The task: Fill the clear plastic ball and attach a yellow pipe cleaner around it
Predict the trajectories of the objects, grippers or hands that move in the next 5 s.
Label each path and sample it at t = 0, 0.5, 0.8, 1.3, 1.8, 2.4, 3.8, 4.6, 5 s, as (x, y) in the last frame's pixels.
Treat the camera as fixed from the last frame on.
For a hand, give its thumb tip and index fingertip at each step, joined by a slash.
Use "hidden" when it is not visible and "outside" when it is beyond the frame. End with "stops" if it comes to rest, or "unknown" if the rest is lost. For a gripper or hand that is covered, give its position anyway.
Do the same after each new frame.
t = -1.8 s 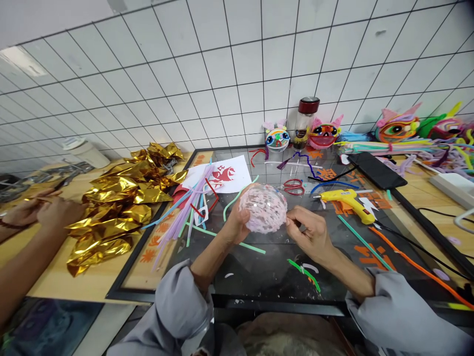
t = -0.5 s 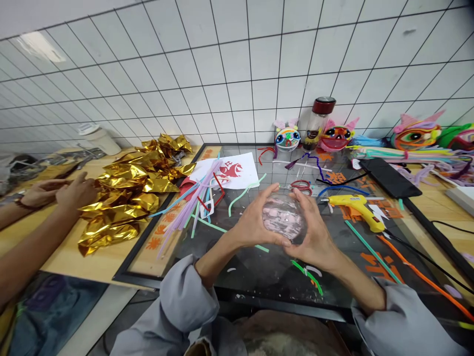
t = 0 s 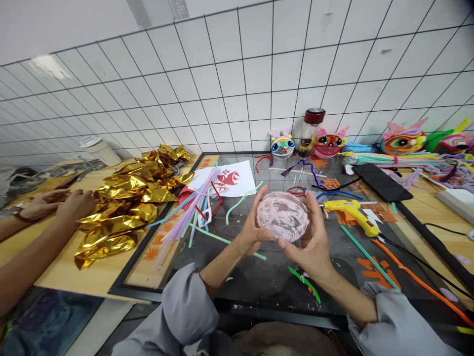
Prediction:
clear plastic ball with pink fuzz: (282, 218) (279, 215) (270, 202) (278, 207) (288, 216) (299, 213) (298, 217) (299, 212) (294, 217)
left hand: (274, 239)/(266, 187) (272, 222)/(272, 194) (263, 202)/(272, 186) (271, 207)/(279, 192) (286, 228)/(281, 198) (289, 241)/(277, 190) (279, 214)/(280, 212) (300, 238)/(270, 191) (304, 247)/(278, 190)
right hand: (278, 235)/(307, 194) (271, 234)/(305, 195) (288, 226)/(306, 194) (343, 215)/(355, 221) (294, 240)/(301, 191) (305, 236)/(298, 194) (315, 231)/(290, 201) (288, 231)/(310, 195) (283, 235)/(307, 199)

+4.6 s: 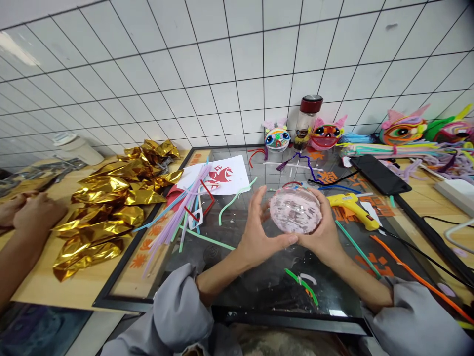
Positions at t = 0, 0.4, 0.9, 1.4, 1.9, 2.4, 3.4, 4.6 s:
clear plastic ball with pink fuzz: (295, 212) (290, 217) (287, 220) (277, 218) (279, 223) (286, 225) (273, 217) (268, 216)
left hand: (297, 240)/(264, 189) (301, 251)/(272, 187) (298, 248)/(280, 196) (284, 244)/(275, 195) (285, 250)/(279, 197) (284, 254)/(283, 193) (267, 221)/(275, 199) (251, 210)/(271, 194)
right hand: (283, 233)/(306, 192) (278, 236)/(304, 197) (276, 237)/(300, 200) (280, 249)/(289, 199) (286, 240)/(288, 209) (277, 240)/(297, 213) (289, 236)/(299, 208) unknown

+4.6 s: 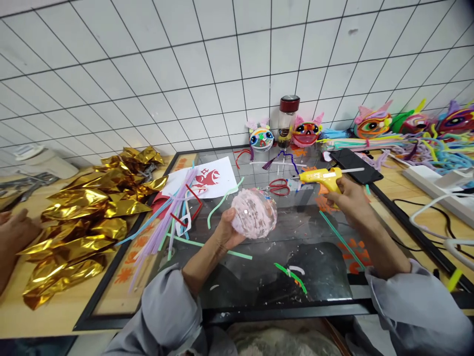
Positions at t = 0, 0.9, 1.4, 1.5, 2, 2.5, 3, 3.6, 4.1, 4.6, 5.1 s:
clear plastic ball with pink fuzz: (254, 214) (261, 224) (257, 220) (257, 218) (255, 214) (252, 211) (253, 215) (253, 215) (255, 215) (254, 215) (251, 213)
yellow hot glue gun: hidden (288, 190) (309, 179) (306, 182) (302, 186) (299, 188) stops
left hand: (236, 210)/(257, 192) (240, 223)/(271, 205) (235, 217)/(260, 198) (235, 214)/(260, 197) (236, 209)/(259, 195) (236, 205)/(258, 188) (234, 206)/(259, 194) (234, 205)/(259, 195) (236, 206)/(260, 195) (235, 206)/(261, 194) (233, 203)/(257, 192)

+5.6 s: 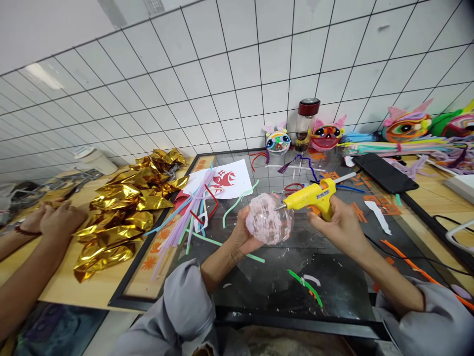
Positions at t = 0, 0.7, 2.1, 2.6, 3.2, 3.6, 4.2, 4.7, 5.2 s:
clear plastic ball with pink fuzz: (270, 219) (271, 220) (272, 220) (266, 213) (273, 223) (281, 232) (274, 224) (280, 239) (281, 241)
left hand: (252, 207)/(276, 199) (254, 207)/(277, 199) (256, 206)/(279, 200) (249, 199)/(271, 192) (254, 219)/(277, 202) (278, 252)/(282, 207) (262, 231)/(275, 201) (265, 246)/(283, 209) (265, 248)/(284, 211)

